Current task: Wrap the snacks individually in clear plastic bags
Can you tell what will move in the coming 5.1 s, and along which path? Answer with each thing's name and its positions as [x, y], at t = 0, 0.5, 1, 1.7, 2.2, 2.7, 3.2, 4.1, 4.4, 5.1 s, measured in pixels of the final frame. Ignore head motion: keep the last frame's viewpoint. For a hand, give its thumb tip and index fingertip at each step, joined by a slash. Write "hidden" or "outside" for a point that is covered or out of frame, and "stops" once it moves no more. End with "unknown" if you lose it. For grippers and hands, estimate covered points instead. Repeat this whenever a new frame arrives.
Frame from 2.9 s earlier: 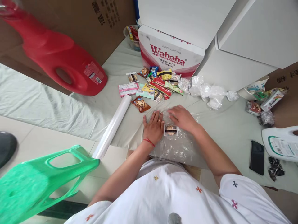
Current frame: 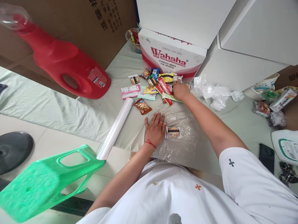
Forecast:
small white and brown snack packet: [172, 89] [184, 104] [172, 132] [174, 132] [174, 132] [174, 132] [171, 135] [174, 129] [174, 127] [175, 126]
long red stick sachet: [171, 98] [171, 107] [171, 107] [171, 107] [171, 109] [168, 112] stops
clear plastic wrap sheet: [177, 138] [177, 138] [177, 138] [177, 138] [177, 138] [176, 141] [173, 143] [174, 142] stops
right hand: [172, 91]/[174, 84] [176, 111]/[178, 101] [168, 139]/[171, 126] [206, 99]/[207, 98] [177, 114]/[180, 109] [179, 116]/[179, 118] [174, 142]/[172, 143] [179, 146]/[176, 144] [180, 154]/[175, 152] [184, 142]/[191, 133]

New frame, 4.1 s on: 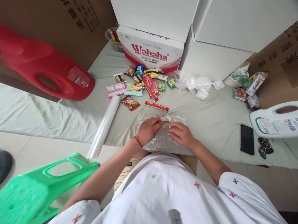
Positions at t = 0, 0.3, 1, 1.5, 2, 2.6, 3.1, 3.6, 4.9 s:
clear plastic wrap sheet: [163, 132] [164, 131] [165, 131] [167, 130] [166, 131] [164, 123] [156, 120] [152, 119] [170, 120]
left hand: [161, 127]/[166, 123] [161, 125]/[163, 125] [162, 125]/[166, 124] [162, 127]/[165, 126] [158, 127]/[165, 125] [154, 123]/[164, 124] [151, 117]/[156, 118] [136, 114]/[135, 114] [163, 123]/[167, 117]
right hand: [168, 134]/[166, 134] [171, 143]/[167, 142] [173, 131]/[178, 121] [190, 123]/[185, 123] [170, 146]/[167, 146] [175, 123]/[170, 123] [164, 110]/[164, 111] [165, 110]/[165, 111] [187, 109]/[188, 111]

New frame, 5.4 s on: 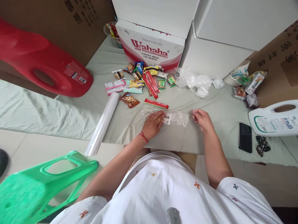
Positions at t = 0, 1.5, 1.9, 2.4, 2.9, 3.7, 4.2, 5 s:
small white and brown snack packet: [166, 118] [168, 116] [169, 117] [168, 117] [161, 117] [160, 117] [159, 117] [175, 127]
clear plastic wrap sheet: [170, 118] [171, 116] [172, 117] [171, 117] [161, 116] [162, 116] [159, 117] [175, 127]
left hand: [163, 121]/[167, 114] [163, 117]/[167, 119] [163, 117]/[165, 114] [163, 117]/[164, 112] [162, 119]/[164, 112] [157, 112]/[156, 115] [154, 108]/[156, 114] [174, 121]/[174, 122]
right hand: [191, 111]/[191, 113] [163, 122]/[163, 107] [174, 114]/[179, 111] [174, 114]/[176, 115] [159, 116]/[157, 115] [160, 134]/[155, 124] [159, 122]/[154, 114] [175, 128]/[173, 123]

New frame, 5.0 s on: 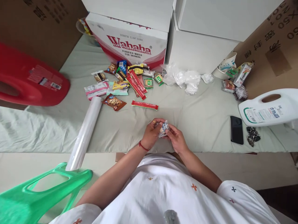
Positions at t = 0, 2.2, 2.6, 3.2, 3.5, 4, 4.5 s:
small white and brown snack packet: [163, 129] hidden hidden [216, 79] stops
clear plastic wrap sheet: [163, 129] hidden hidden [216, 79] stops
clear plastic wrap sheet: hidden hidden hidden [184, 105] [171, 118] [166, 111] [161, 116]
left hand: [164, 122]/[164, 122] [128, 136]/[131, 132] [128, 136]/[131, 133] [152, 122]/[153, 122] [169, 120]/[169, 122] [161, 123]/[161, 126] [166, 119]/[163, 124]

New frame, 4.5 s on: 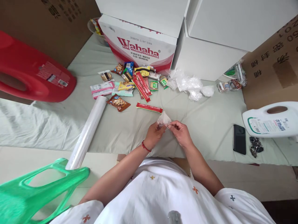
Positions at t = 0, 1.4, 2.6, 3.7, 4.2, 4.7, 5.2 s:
clear plastic wrap sheet: [164, 120] [176, 120] [162, 127] [155, 140] [163, 137] [163, 133] [165, 132]
left hand: [169, 124]/[166, 128] [181, 131]/[176, 131] [151, 134]/[148, 135] [149, 130]/[155, 133] [146, 120]/[150, 123] [147, 117]/[149, 120] [144, 116]/[147, 116]
right hand: [168, 125]/[170, 127] [184, 129]/[182, 129] [175, 128]/[173, 131] [161, 131]/[165, 130] [185, 133]/[186, 132] [186, 134]/[184, 133] [152, 137]/[151, 138]

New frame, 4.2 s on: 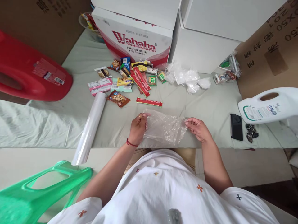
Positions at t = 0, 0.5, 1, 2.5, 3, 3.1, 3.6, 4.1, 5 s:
clear plastic wrap sheet: [164, 128] [165, 125] [167, 124] [159, 131] [158, 127] [157, 128] [160, 126] [162, 130] [160, 132]
left hand: [147, 113]/[151, 117] [148, 110]/[150, 114] [145, 109]/[147, 110] [144, 123]/[143, 126] [140, 121]/[139, 126] [139, 122]/[143, 132] [141, 121]/[139, 129] [138, 130]/[131, 121] [137, 120]/[138, 120]
right hand: [185, 122]/[186, 123] [186, 124]/[184, 124] [154, 129]/[153, 131] [168, 122]/[171, 126] [171, 120]/[173, 126] [170, 122]/[172, 127] [182, 116]/[184, 120] [183, 115]/[185, 119] [183, 122]/[184, 126]

